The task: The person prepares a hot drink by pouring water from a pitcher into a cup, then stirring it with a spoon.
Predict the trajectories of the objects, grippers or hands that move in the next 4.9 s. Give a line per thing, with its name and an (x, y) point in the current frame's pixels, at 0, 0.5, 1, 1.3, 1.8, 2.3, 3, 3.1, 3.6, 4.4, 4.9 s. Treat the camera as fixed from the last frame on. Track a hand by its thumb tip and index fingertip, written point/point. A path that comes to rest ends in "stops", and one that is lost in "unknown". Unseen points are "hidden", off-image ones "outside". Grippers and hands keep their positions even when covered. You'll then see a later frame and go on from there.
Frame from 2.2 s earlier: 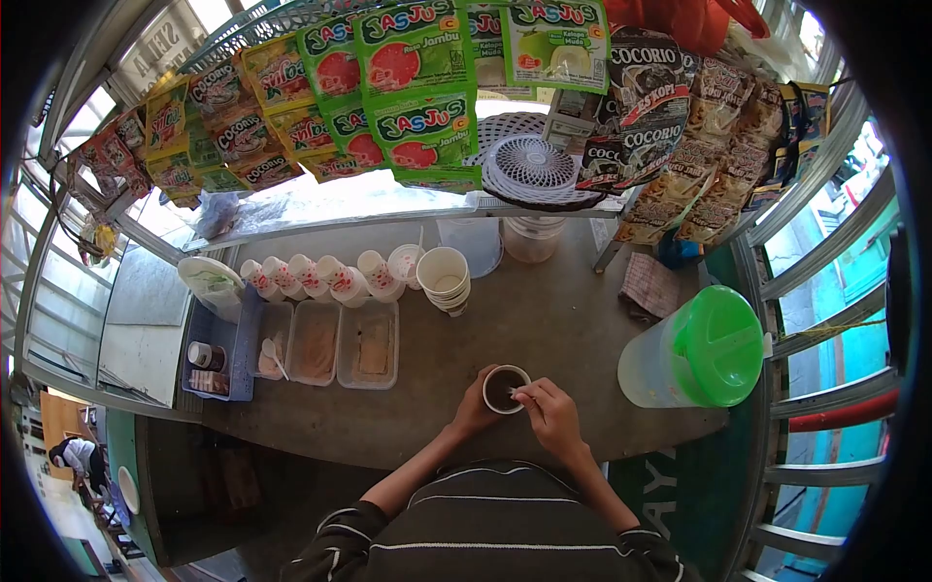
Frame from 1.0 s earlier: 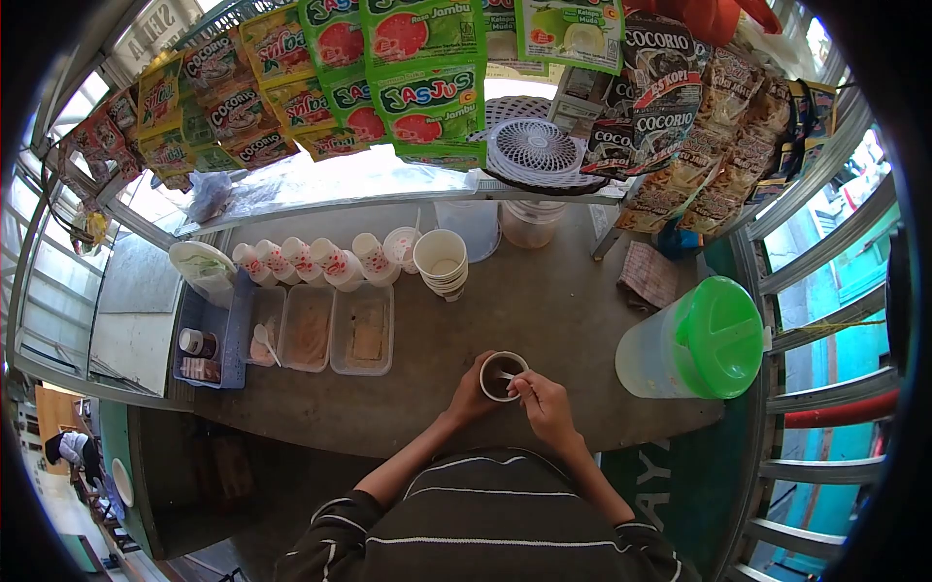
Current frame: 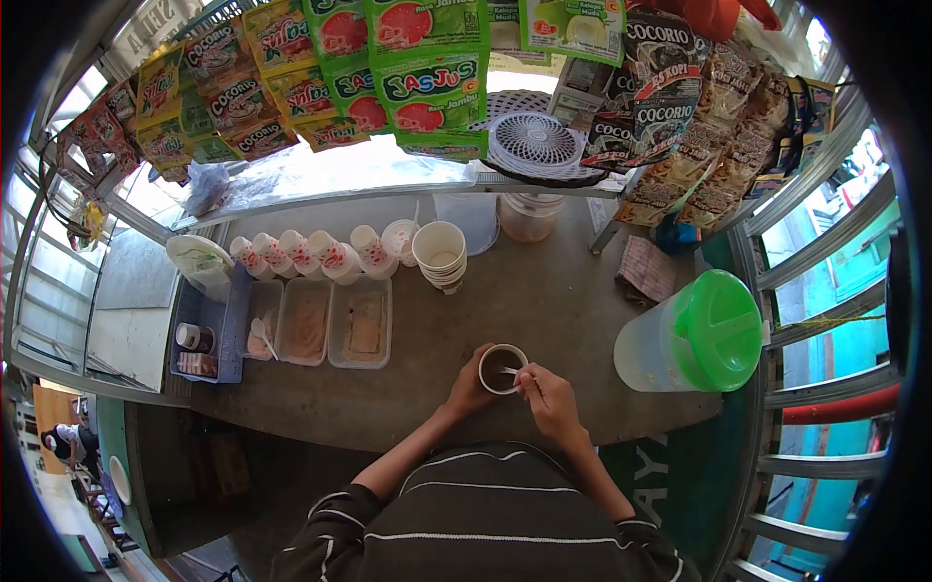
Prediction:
white paper cup of dark drink: (502, 368) (503, 369) (503, 368) (503, 368) (501, 369) (526, 420) (535, 434) stops
white plastic spoon: (513, 371) (511, 372) (511, 375) (512, 382) (508, 387) (533, 423) (548, 446) (549, 444) (547, 452) stops
left hand: (513, 386)/(498, 346) (514, 387)/(498, 346) (514, 388)/(497, 344) (515, 388)/(498, 344) (513, 390)/(499, 346) (524, 438)/(535, 395) (533, 455)/(549, 412) stops
right hand: (525, 372)/(520, 381) (525, 376)/(517, 378) (524, 377)/(520, 378) (522, 392)/(519, 386) (505, 410)/(506, 397) (530, 434)/(529, 427) (557, 456)/(551, 455) (555, 456)/(549, 455) (556, 457)/(552, 455) (548, 463)/(547, 460) (554, 468)/(549, 466)

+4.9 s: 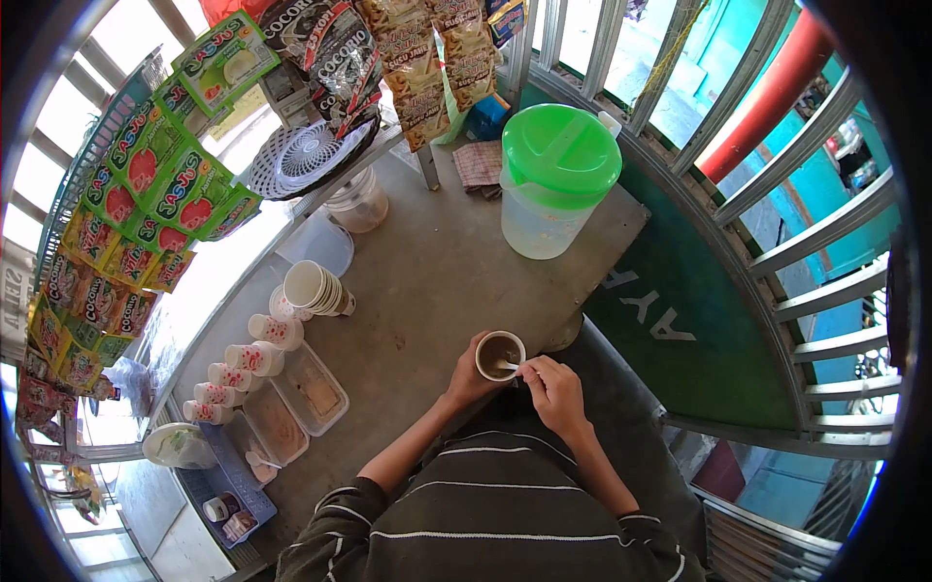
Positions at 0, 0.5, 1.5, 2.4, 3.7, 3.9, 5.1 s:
white paper cup of dark drink: (501, 356) (501, 355) (475, 348) (413, 350) stops
white plastic spoon: (511, 367) (506, 366) (470, 357) (412, 354) (406, 352) (417, 353) (401, 347)
left hand: (515, 376)/(494, 332) (514, 377)/(493, 331) (492, 360)/(461, 327) (434, 351)/(390, 341) stops
right hand: (524, 368)/(522, 371) (516, 371)/(513, 369) (483, 361)/(479, 359) (418, 345)/(423, 346) (422, 346)/(419, 344) (424, 345)/(428, 345) (414, 336)/(419, 336)

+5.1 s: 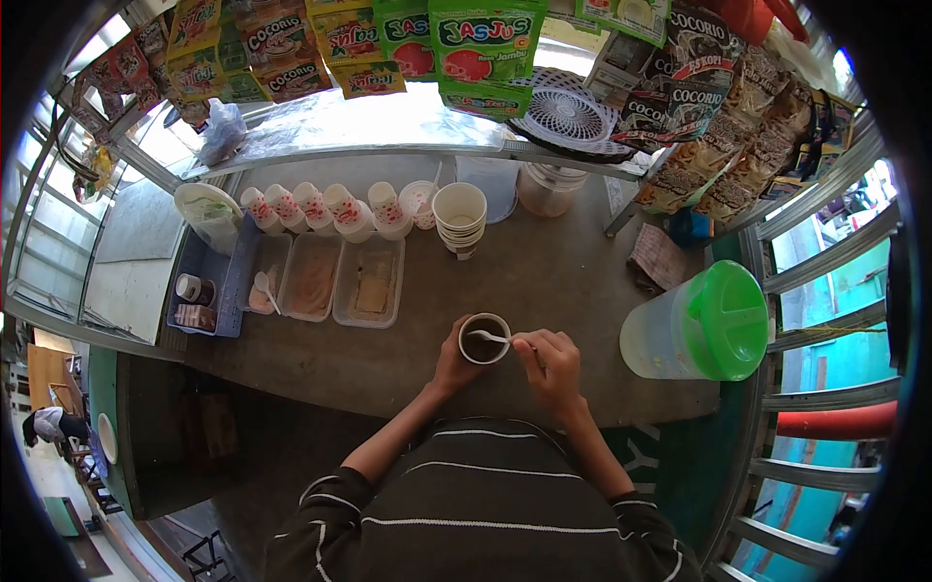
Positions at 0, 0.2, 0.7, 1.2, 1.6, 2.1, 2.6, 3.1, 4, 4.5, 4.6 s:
white paper cup of dark drink: (485, 339) (486, 343) (487, 345) (486, 344) (485, 342) (484, 340) (473, 336) (437, 293) (433, 238) stops
white plastic spoon: (497, 339) (511, 342) (517, 345) (517, 340) (517, 338) (508, 337) (501, 320) (465, 285) (454, 220) stops
stack of paper cups: (460, 217) (460, 217) (460, 217) (460, 217) (460, 217) (460, 217) (460, 217) (460, 217) (519, 228) (512, 228) (510, 229)
right hand: (516, 343)/(517, 344) (525, 338)/(525, 341) (566, 327)/(546, 338) (574, 326)/(551, 334) (576, 326)/(550, 335) (536, 347)/(529, 338) (451, 368)/(501, 314) (425, 320)/(454, 281) (496, 254)/(526, 236) (489, 256)/(516, 239) (486, 257)/(516, 238)

